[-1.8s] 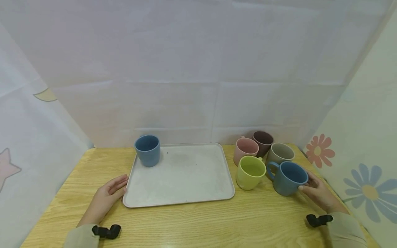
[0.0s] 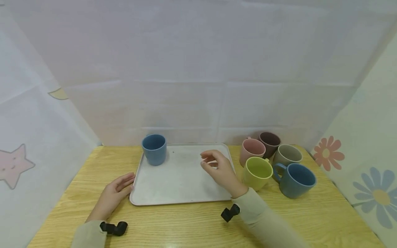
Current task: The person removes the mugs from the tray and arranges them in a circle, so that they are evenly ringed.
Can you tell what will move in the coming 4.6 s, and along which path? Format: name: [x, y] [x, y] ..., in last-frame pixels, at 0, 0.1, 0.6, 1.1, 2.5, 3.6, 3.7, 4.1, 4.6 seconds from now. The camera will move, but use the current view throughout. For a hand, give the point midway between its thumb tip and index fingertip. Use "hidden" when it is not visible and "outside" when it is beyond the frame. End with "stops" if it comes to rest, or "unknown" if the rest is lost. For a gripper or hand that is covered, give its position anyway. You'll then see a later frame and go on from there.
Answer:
blue mug: [154, 149] [154, 149] [154, 149] [154, 149] [161, 155] [194, 170] [198, 172] [221, 182] [252, 195]
right hand: [196, 159] [189, 158] [174, 152] [156, 150] [158, 151] [192, 167] [196, 169] [221, 179] [254, 193]

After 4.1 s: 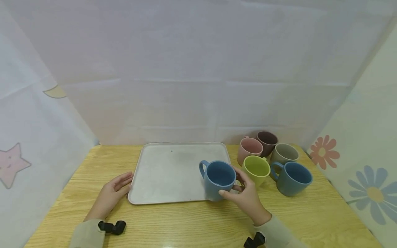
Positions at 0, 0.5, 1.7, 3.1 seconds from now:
blue mug: [219, 180] [250, 194] [289, 200] [277, 192]
right hand: [219, 178] [252, 192] [291, 199] [278, 193]

